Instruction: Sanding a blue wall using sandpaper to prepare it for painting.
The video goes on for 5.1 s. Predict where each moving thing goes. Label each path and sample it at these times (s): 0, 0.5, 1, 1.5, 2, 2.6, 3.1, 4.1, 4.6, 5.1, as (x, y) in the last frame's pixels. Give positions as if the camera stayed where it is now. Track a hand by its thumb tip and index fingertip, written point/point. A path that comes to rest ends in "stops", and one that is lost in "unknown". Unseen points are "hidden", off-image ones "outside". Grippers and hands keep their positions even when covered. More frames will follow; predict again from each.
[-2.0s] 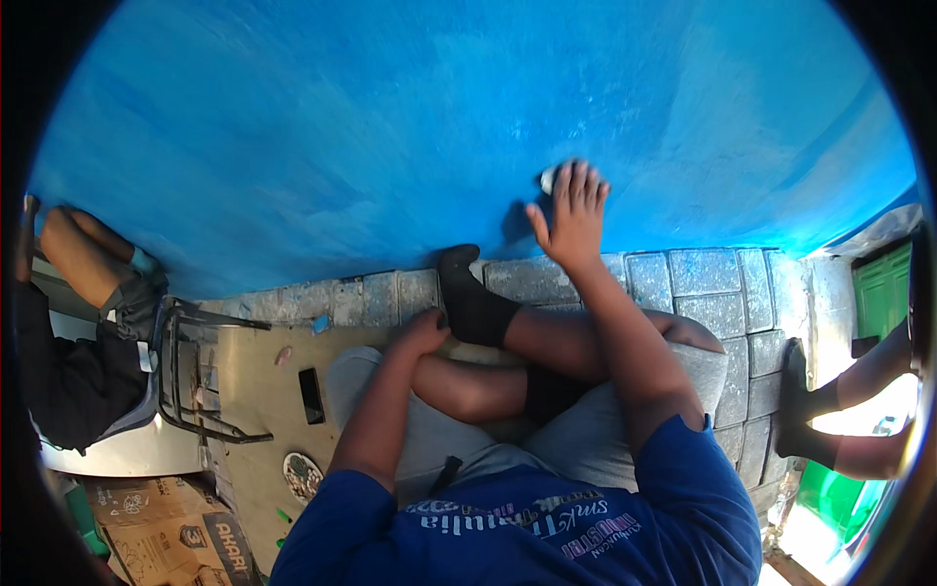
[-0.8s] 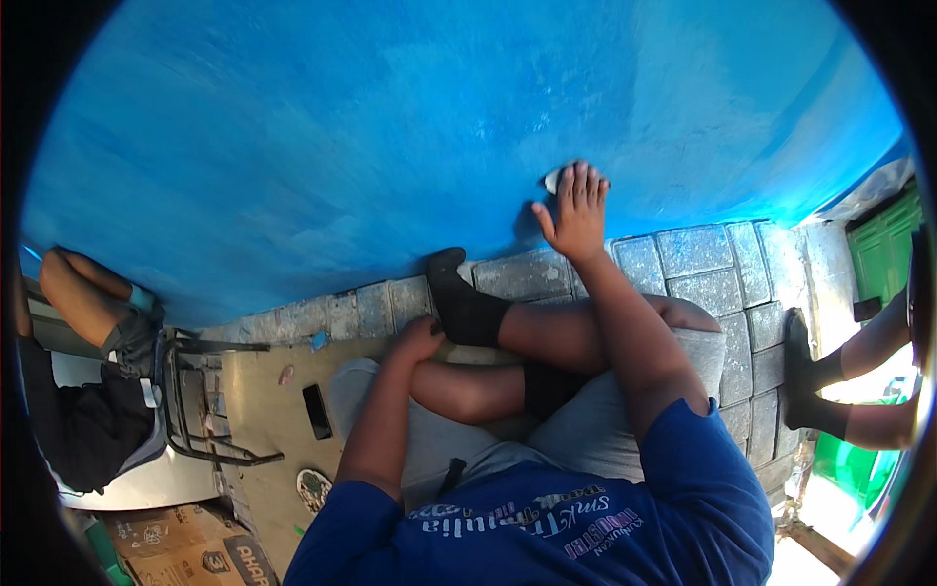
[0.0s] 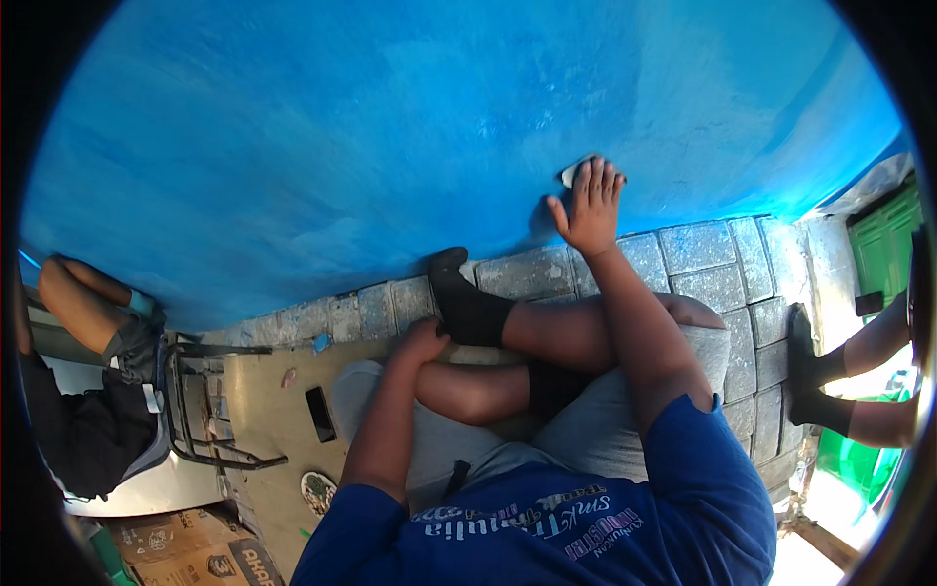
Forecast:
folded gray-white sandpaper: (583, 173) (576, 174) (602, 145) (677, 135) (634, 168) (676, 146) (684, 161) (635, 153) (644, 111) (614, 156)
left hand: (448, 335)/(439, 325) (444, 339)/(436, 330) (436, 341)/(429, 331) (439, 342)/(432, 330) (439, 337)/(433, 323) (432, 340)/(424, 320) (440, 333)/(431, 314) (428, 330)/(423, 318) (431, 329)/(427, 319) (438, 322)/(432, 310)
right hand: (550, 198)/(586, 161) (544, 196)/(578, 158) (560, 162)/(617, 133) (634, 136)/(691, 134) (591, 176)/(645, 164) (633, 146)/(686, 140) (650, 152)/(699, 158) (590, 152)/(646, 143) (586, 133)/(653, 94) (572, 176)/(626, 137)

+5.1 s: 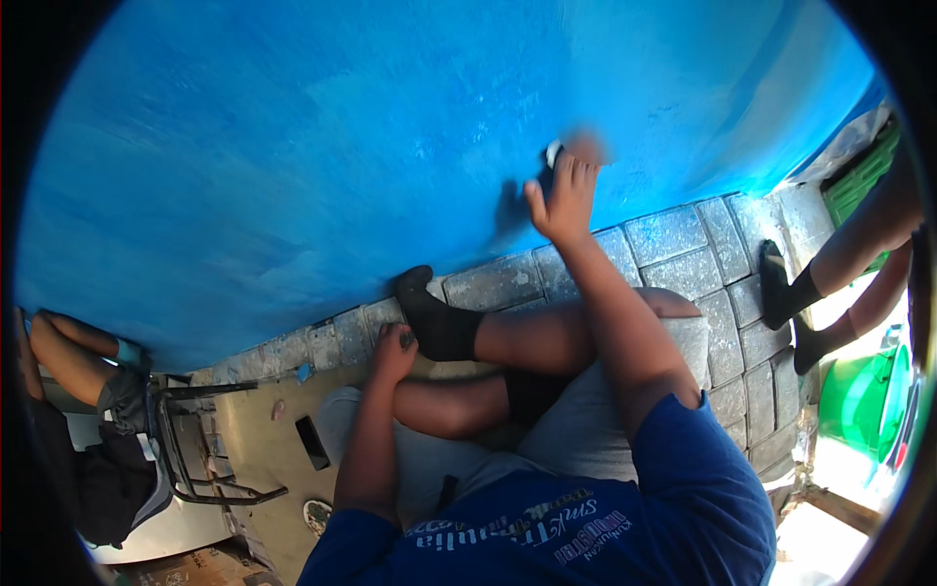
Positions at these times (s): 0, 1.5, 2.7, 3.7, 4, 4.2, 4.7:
folded gray-white sandpaper: (565, 155) (609, 170) (587, 167) (593, 171) stops
left hand: (413, 340)/(407, 329) (418, 343)/(406, 326) (429, 337)/(413, 319) (432, 337)/(412, 309) stops
right hand: (523, 181)/(576, 134) (582, 187)/(622, 152) (558, 175)/(601, 145) (558, 178)/(605, 154) stops

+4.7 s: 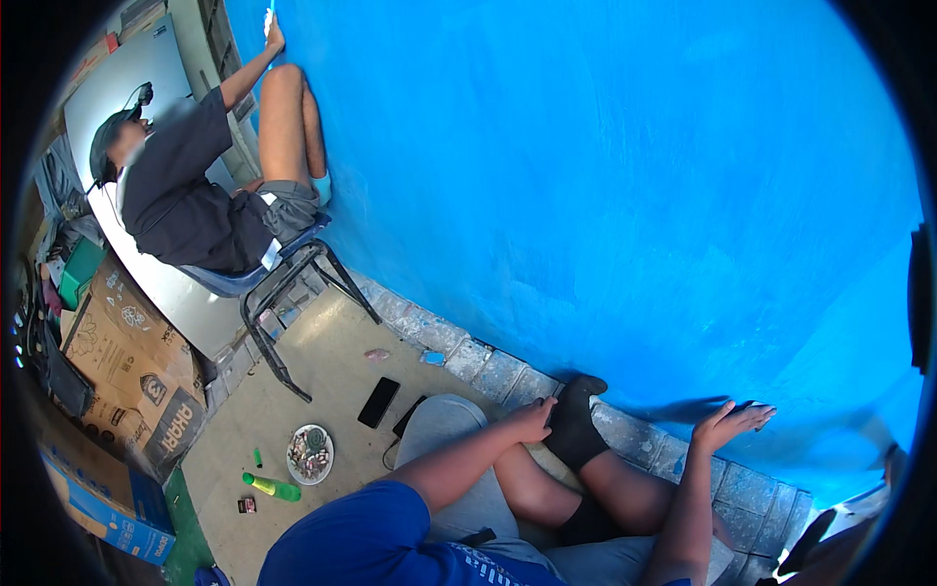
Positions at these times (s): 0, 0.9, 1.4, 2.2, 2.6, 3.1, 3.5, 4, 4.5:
folded gray-white sandpaper: (756, 413) (788, 390) (799, 388) (759, 389) (739, 389) (729, 398) (724, 392) (733, 393) (709, 377)
left hand: (547, 429)/(553, 398) (550, 422)/(549, 388) (546, 408)/(542, 376) (552, 409)/(546, 378) (558, 411)/(551, 377) (561, 412)/(552, 380) stops
right hand: (733, 399)/(771, 406) (757, 382)/(799, 379) (773, 371)/(813, 381) unknown

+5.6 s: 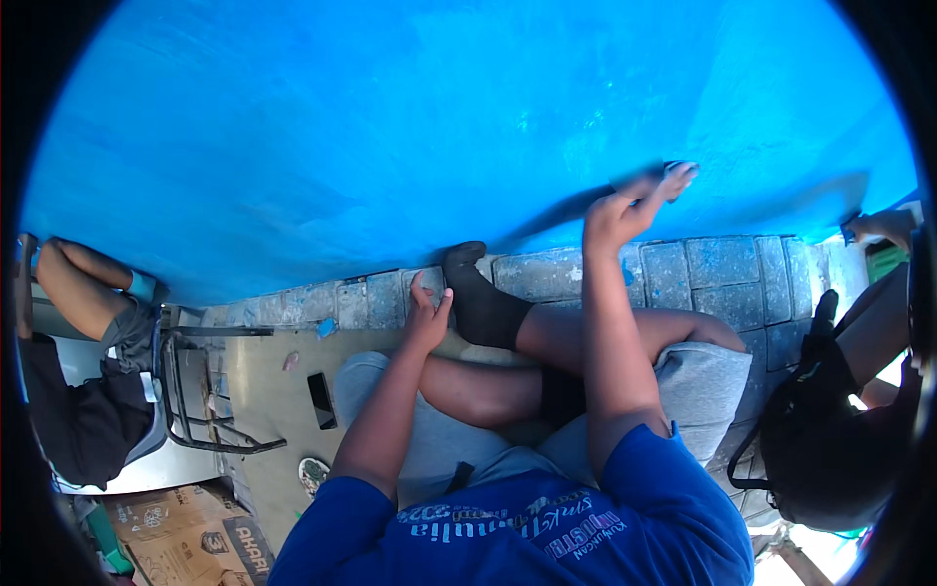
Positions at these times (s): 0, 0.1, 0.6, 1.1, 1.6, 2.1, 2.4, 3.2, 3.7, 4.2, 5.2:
folded gray-white sandpaper: (675, 174) (566, 177) (563, 174) (536, 191) (564, 182) (557, 191) (557, 189) (568, 190) (574, 191) (565, 189) (561, 190)
left hand: (445, 293)/(414, 274) (442, 291)/(412, 274) (444, 291)/(417, 273) (447, 291)/(420, 274) (449, 291)/(422, 274) (452, 290)/(421, 274) (453, 292)/(422, 275) (457, 295)/(426, 277) (392, 286)/(382, 283) (333, 341)/(321, 321) (334, 327)/(323, 322)
right hand: (619, 177)/(645, 161) (543, 194)/(558, 162) (546, 190)/(557, 156) (524, 209)/(530, 171) (539, 196)/(564, 166) (512, 207)/(555, 172) (512, 204)/(556, 171) unknown

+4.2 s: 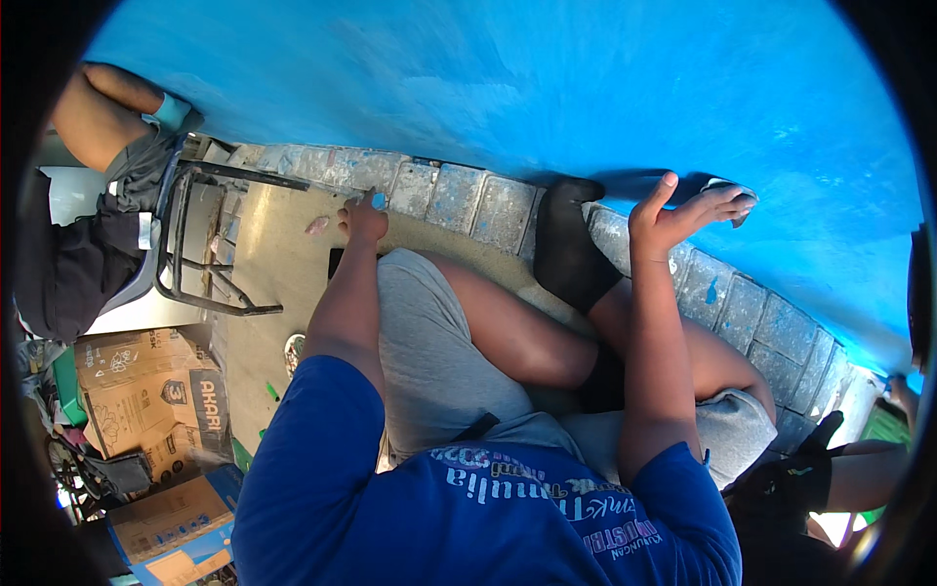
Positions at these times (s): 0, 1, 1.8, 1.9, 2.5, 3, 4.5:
left hand: (377, 217)/(370, 191) (385, 202)/(374, 193) (382, 212)/(381, 200) (382, 209)/(380, 200) (389, 202)/(380, 193) (344, 280)/(315, 269) (350, 274)/(327, 264)

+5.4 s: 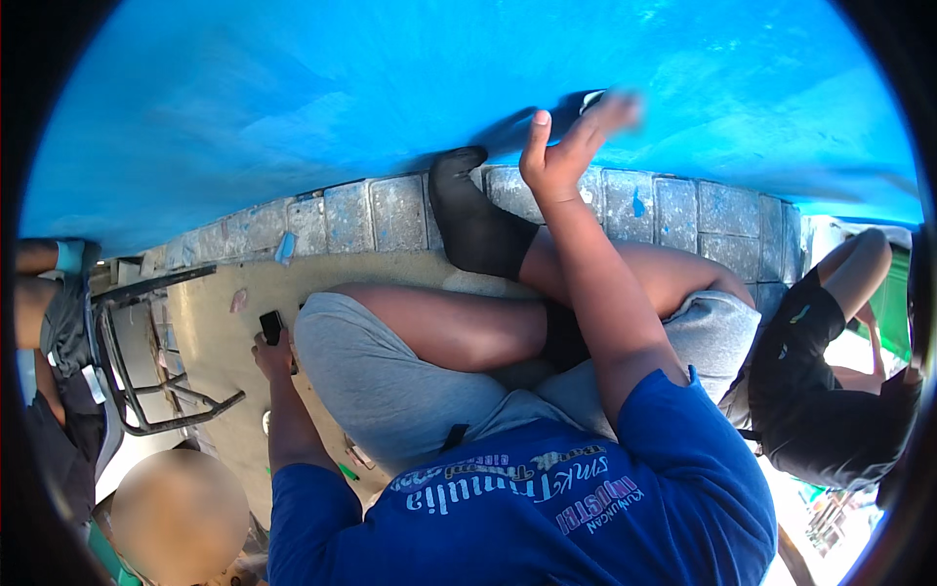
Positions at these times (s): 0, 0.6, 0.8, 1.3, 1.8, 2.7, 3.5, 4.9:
folded gray-white sandpaper: (602, 107) (727, 74) (652, 94) (704, 86) (818, 59) (666, 125) hidden (777, 9)
left hand: (286, 331)/(260, 331) (274, 280)/(244, 275) (263, 240)/(248, 238) (349, 227)/(327, 211) (364, 222)/(344, 208) (385, 217)/(368, 203) (407, 164)/(381, 137) (433, 202)/(415, 186)
right hand: (534, 113)/(618, 93) (646, 62)/(728, 56) (593, 95)/(663, 76) (646, 77)/(716, 71) (745, 28)/(820, 41) (670, 147)/(644, 123) unknown

